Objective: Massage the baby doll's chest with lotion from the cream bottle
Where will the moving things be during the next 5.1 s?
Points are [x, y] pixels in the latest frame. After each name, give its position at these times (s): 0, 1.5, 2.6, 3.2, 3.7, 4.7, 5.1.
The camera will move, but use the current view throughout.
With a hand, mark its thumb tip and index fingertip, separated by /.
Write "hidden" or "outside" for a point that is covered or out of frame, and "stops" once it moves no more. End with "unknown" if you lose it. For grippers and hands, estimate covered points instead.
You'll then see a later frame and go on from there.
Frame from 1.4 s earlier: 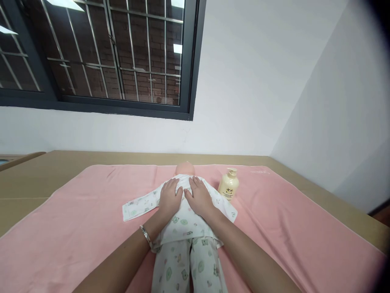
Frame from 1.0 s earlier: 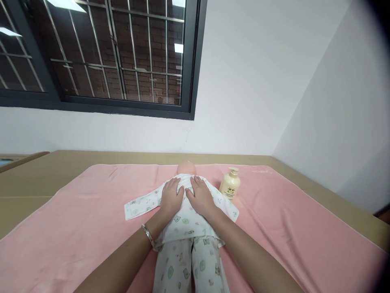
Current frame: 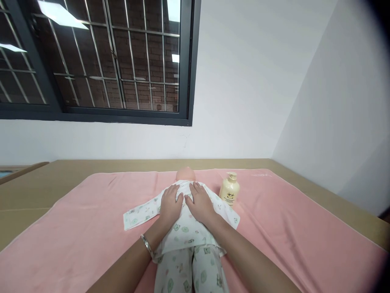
right hand: [186, 195]/[189, 184] [192, 189]/[193, 183] [184, 202]/[181, 191] [184, 200]/[187, 189] [186, 196]/[186, 185] unknown

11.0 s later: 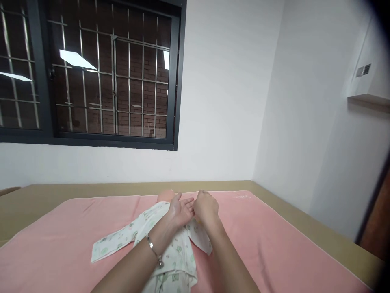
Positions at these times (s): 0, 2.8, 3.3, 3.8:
left hand: [183, 193]/[194, 197] [151, 243]/[160, 221] [107, 206]/[134, 194] [155, 203]/[160, 199]
right hand: [202, 200]/[200, 197] [137, 277]/[132, 230] outside/[103, 252] [148, 232]/[148, 206]

